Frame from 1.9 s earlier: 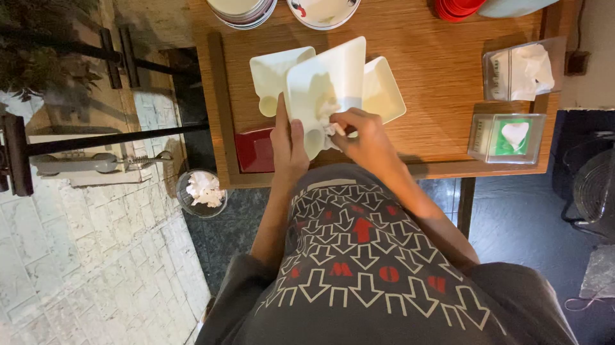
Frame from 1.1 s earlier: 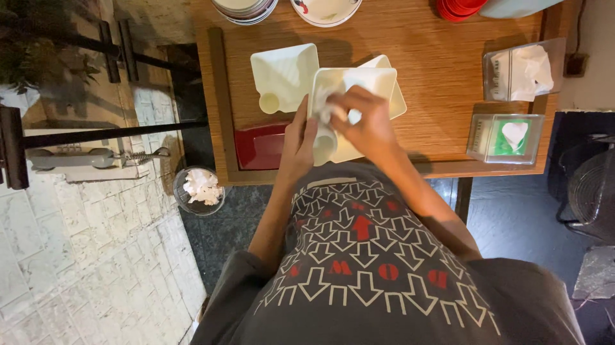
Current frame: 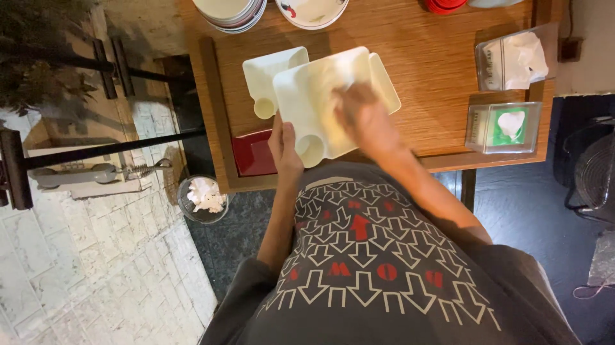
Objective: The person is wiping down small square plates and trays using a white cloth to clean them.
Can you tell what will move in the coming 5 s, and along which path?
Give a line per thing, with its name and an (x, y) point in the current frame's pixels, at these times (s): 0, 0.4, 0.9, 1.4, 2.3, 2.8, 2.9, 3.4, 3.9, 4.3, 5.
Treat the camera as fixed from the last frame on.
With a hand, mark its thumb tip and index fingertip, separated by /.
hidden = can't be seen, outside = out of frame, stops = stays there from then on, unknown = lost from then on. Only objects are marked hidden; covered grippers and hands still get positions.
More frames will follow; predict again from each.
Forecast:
cream square plate with sauce cup: (322, 103) (310, 96) (324, 111) (335, 104) (316, 101) (339, 108) (337, 98) (313, 95) (334, 107) (329, 113) (311, 108)
crumpled white wiping tissue: (344, 81) (326, 110) (346, 71) (347, 79) (340, 98) (321, 95) (314, 103) (334, 109) (315, 104) (338, 92) (331, 113)
left hand: (288, 125)/(286, 99) (274, 123)/(269, 97) (291, 126)/(288, 101) (302, 129)/(295, 102) (288, 125)/(280, 104) (317, 124)/(306, 97) (304, 120)/(296, 94) (282, 119)/(273, 96) (303, 122)/(295, 97) (294, 123)/(291, 96) (275, 126)/(270, 100)
right hand: (337, 106)/(331, 93) (326, 117)/(323, 105) (349, 82)/(347, 66) (350, 79)/(353, 65) (341, 112)/(341, 99) (318, 101)/(316, 89) (316, 117)/(308, 106) (339, 122)/(331, 110) (314, 112)/(309, 97) (332, 107)/(329, 93) (332, 118)/(327, 105)

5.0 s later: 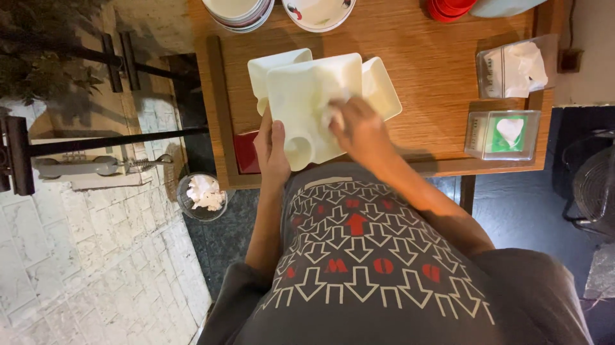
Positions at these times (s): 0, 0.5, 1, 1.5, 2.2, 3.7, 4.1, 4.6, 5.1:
cream square plate with sauce cup: (313, 107) (312, 106) (324, 110) (350, 119) (334, 107) (343, 122) (340, 116) (337, 109) (327, 105)
crumpled white wiping tissue: (332, 113) (328, 125) (325, 119) (311, 111) (338, 125) (317, 100) (323, 99) (331, 97) (351, 82)
left hand: (277, 123)/(273, 98) (271, 121)/(275, 95) (285, 119)/(286, 95) (307, 125)/(309, 99) (295, 125)/(293, 96) (305, 130)/(301, 104) (305, 130)/(299, 101) (300, 130)/(295, 102) (294, 126)/(284, 94)
right hand: (333, 118)/(329, 106) (329, 126)/(328, 122) (326, 117)/(322, 115) (319, 121)/(314, 116) (339, 136)/(329, 125) (321, 107)/(316, 92) (327, 106)/(320, 93) (335, 104)/(331, 90) (353, 97)/(349, 80)

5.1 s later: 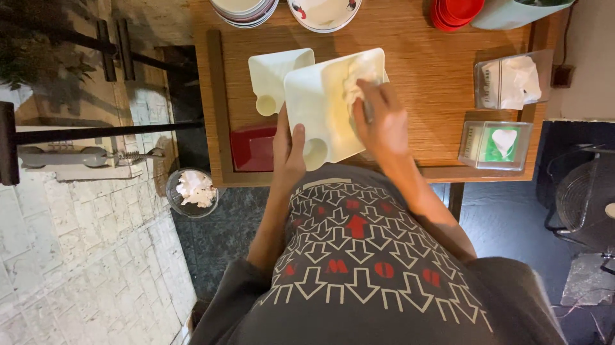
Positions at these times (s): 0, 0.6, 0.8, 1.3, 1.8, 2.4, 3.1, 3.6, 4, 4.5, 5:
cream square plate with sauce cup: (333, 106) (317, 91) (319, 83) (314, 85) (314, 85) (314, 89) (324, 94) (310, 78) (310, 83) (356, 107) (350, 112)
crumpled white wiping tissue: (357, 84) (330, 118) (311, 132) (312, 138) (319, 140) (322, 129) (319, 131) (322, 146) (357, 112) (330, 109) (326, 94)
left hand: (299, 126)/(291, 93) (277, 122)/(276, 92) (286, 120)/(282, 88) (283, 125)/(277, 90) (290, 137)/(275, 99) (295, 126)/(280, 94) (294, 110)/(295, 88) (279, 135)/(260, 95) (292, 132)/(268, 91) (314, 125)/(309, 95) (306, 124)/(306, 96)
right hand: (359, 100)/(356, 83) (339, 134)/(331, 119) (324, 148)/(308, 140) (316, 145)/(309, 139) (321, 154)/(319, 140) (321, 146)/(318, 136) (313, 146)/(312, 148) (320, 143)/(325, 143) (366, 115)/(352, 106) (327, 123)/(323, 103) (328, 103)/(330, 80)

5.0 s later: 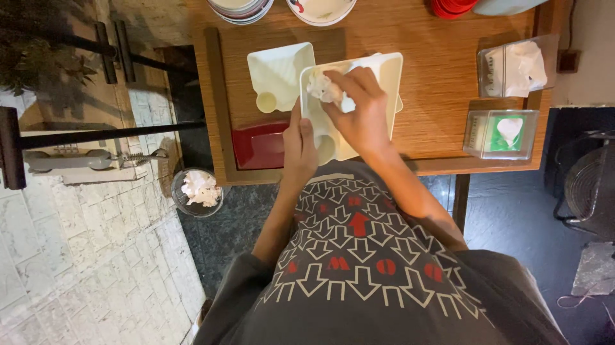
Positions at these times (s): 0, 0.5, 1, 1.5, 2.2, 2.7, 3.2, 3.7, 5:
cream square plate with sauce cup: (350, 105) (349, 106) (339, 103) (315, 95) (343, 109) (341, 108) (318, 89) (344, 113) (344, 117)
crumpled white wiping tissue: (325, 88) (320, 114) (324, 113) (340, 113) (339, 83) (313, 120) (333, 123) (367, 76) (356, 89)
left hand: (305, 118)/(305, 91) (300, 120)/(306, 92) (294, 118)/(292, 96) (275, 115)/(270, 93) (305, 113)/(304, 89) (294, 121)/(295, 98) (277, 109)/(276, 87) (309, 122)/(302, 105) (300, 120)/(299, 102)
right hand: (327, 97)/(328, 73) (321, 122)/(313, 104) (332, 123)/(322, 108) (343, 128)/(345, 110) (337, 92)/(342, 70) (312, 128)/(303, 110) (332, 131)/(331, 119) (362, 86)/(369, 70) (352, 94)/(351, 78)

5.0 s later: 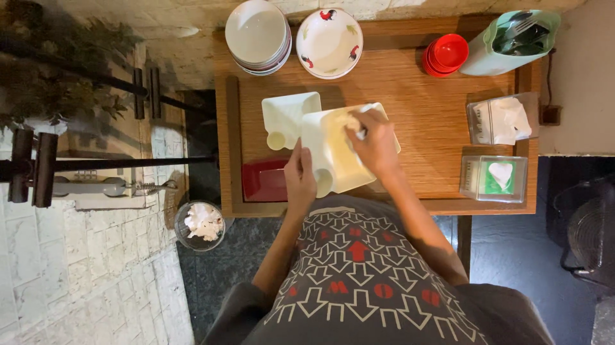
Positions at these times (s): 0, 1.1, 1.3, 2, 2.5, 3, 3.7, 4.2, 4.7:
cream square plate with sauce cup: (342, 148) (324, 133) (342, 146) (338, 137) (344, 142) (338, 124) (351, 141) (341, 150) (334, 141)
crumpled white wiping tissue: (354, 125) (341, 149) (362, 126) (324, 142) (334, 136) (351, 122) (392, 157) (407, 117) (378, 113)
left hand: (302, 149)/(302, 134) (286, 150)/(292, 135) (302, 150)/(306, 136) (303, 145)/(300, 131) (307, 148)/(306, 131) (336, 154)/(317, 124) (288, 126)/(285, 105) (290, 141)/(303, 142) (295, 143)/(299, 152)
right hand: (350, 129)/(349, 114) (342, 162)/(341, 149) (360, 141)/(367, 124) (325, 152)/(323, 135) (334, 144)/(332, 125) (344, 129)/(344, 113) (389, 154)/(382, 133) (425, 115)/(413, 111) (375, 125)/(383, 102)

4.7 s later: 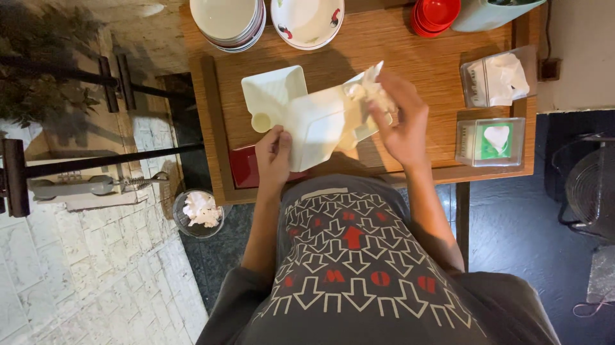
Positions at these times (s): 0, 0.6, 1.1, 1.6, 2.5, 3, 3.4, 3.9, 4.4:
cream square plate with sauce cup: (327, 125) (323, 123) (317, 131) (323, 132) (319, 116) (314, 112) (308, 97) (291, 93) (292, 111)
crumpled white wiping tissue: (371, 91) (346, 84) (328, 100) (332, 96) (341, 94) (342, 97) (302, 127) (302, 134) (342, 74)
left hand: (286, 131)/(291, 139) (305, 137)/(310, 150) (299, 136)/(306, 149) (303, 142)/(307, 158) (283, 131)/(296, 135) (280, 130)/(288, 125) (271, 120)/(285, 114) (251, 116)/(274, 115) (251, 132)/(269, 132)
right hand: (369, 104)/(376, 79) (347, 106)/(340, 85) (331, 124)/(317, 111) (336, 124)/(326, 109) (341, 117)/(336, 109) (343, 113)/(339, 101) (310, 146)/(300, 137) (314, 151)/(297, 145) (345, 91)/(333, 79)

